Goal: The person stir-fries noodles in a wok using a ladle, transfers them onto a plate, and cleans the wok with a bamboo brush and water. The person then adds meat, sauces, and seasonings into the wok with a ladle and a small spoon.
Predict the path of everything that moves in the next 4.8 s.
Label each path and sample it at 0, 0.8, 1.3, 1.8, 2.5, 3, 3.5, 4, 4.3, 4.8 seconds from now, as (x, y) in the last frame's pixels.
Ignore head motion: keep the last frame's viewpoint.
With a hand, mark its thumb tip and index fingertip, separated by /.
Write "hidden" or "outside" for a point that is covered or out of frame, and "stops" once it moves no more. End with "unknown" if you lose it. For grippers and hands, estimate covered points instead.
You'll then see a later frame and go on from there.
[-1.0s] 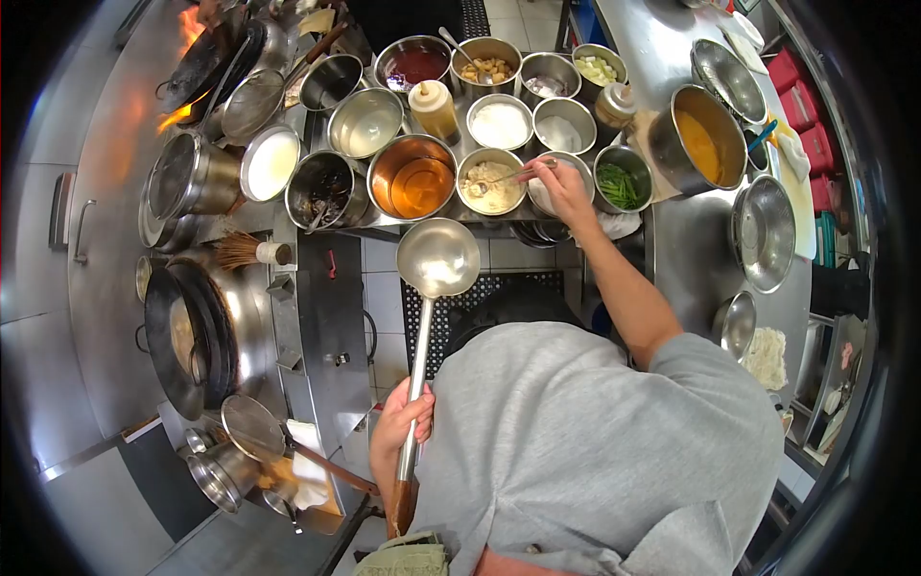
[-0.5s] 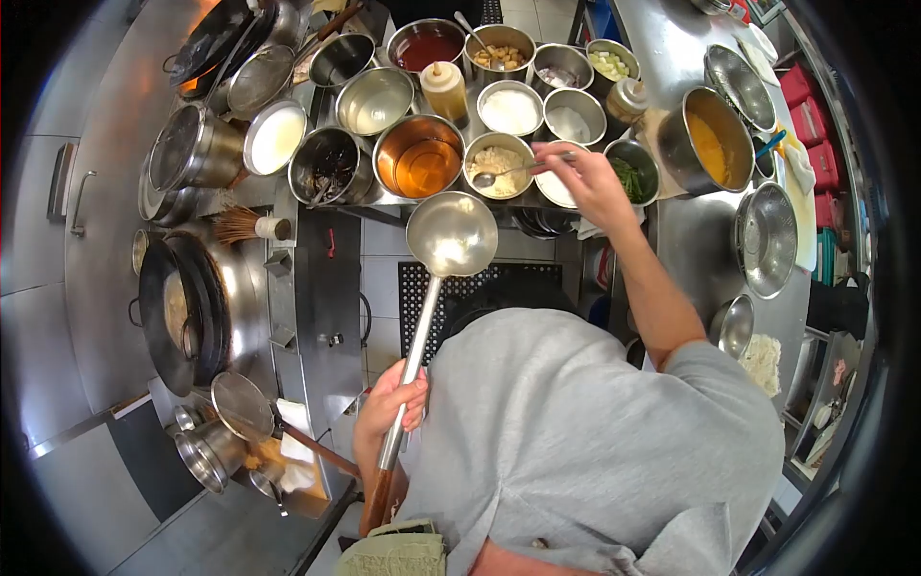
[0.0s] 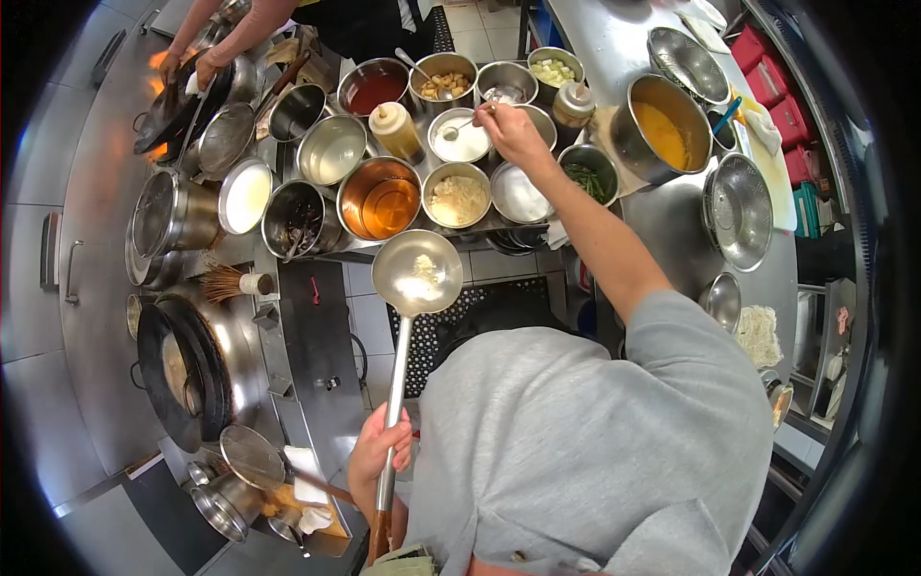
long steel ladle with wooden handle: (401, 360) (395, 363) (413, 330) (416, 342) (421, 332) (413, 331) (433, 316) (371, 330) (224, 419) (182, 458)
small metal spoon: (469, 121) (469, 130) (542, 114) (543, 127) (540, 134) (538, 134) (557, 136) hidden hidden hidden
squeeze bottle of amber liquid: (396, 132) (396, 132) (396, 132) (396, 132) (396, 132) (396, 132) (396, 132) (396, 132) (387, 122) (318, 89)
left hand: (409, 424)/(407, 418) (404, 424)/(403, 420) (413, 398)/(414, 391) (412, 421)/(411, 415) (416, 416)/(414, 409) (408, 412)/(408, 406) (428, 386)/(426, 381) (377, 407)/(380, 398) (252, 455)/(252, 441) (191, 454)/(193, 455)
right hand: (482, 111)/(480, 115) (503, 111)/(492, 118) (548, 104)/(535, 110) (550, 121)/(551, 124) (556, 130)/(551, 133) (564, 127)/(554, 133) (604, 126)/(588, 131) (492, 135)/(501, 107) (377, 147)/(384, 103) (293, 115)/(294, 71)

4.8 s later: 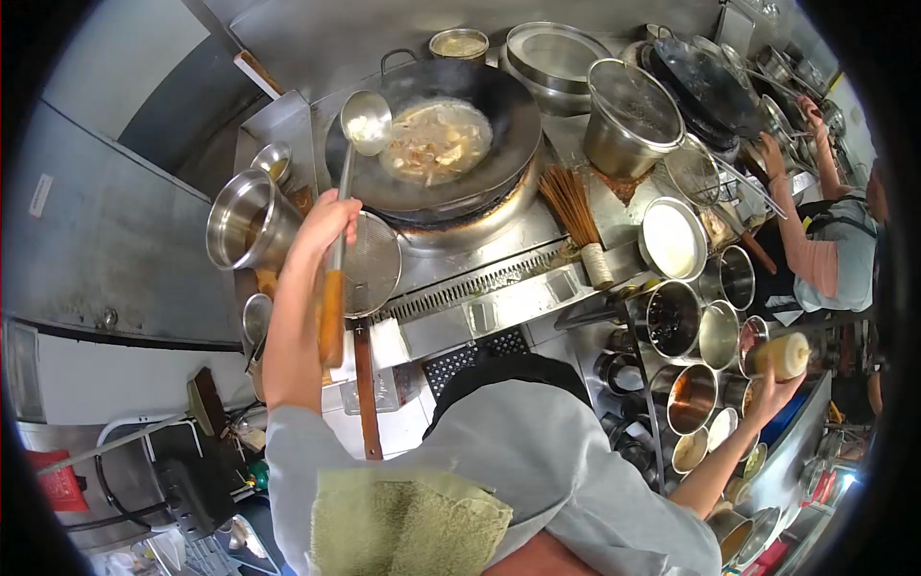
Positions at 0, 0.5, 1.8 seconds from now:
long steel ladle with wooden handle: (344, 187) (397, 182) (403, 199)
squeeze bottle of amber liquid: (777, 357) (634, 172) (533, 91)
left hand: (359, 207)/(357, 207) (407, 160)/(415, 167) (410, 198)/(409, 207)
right hand: (772, 356)/(796, 351) (630, 180)/(636, 140) (518, 115)/(500, 82)

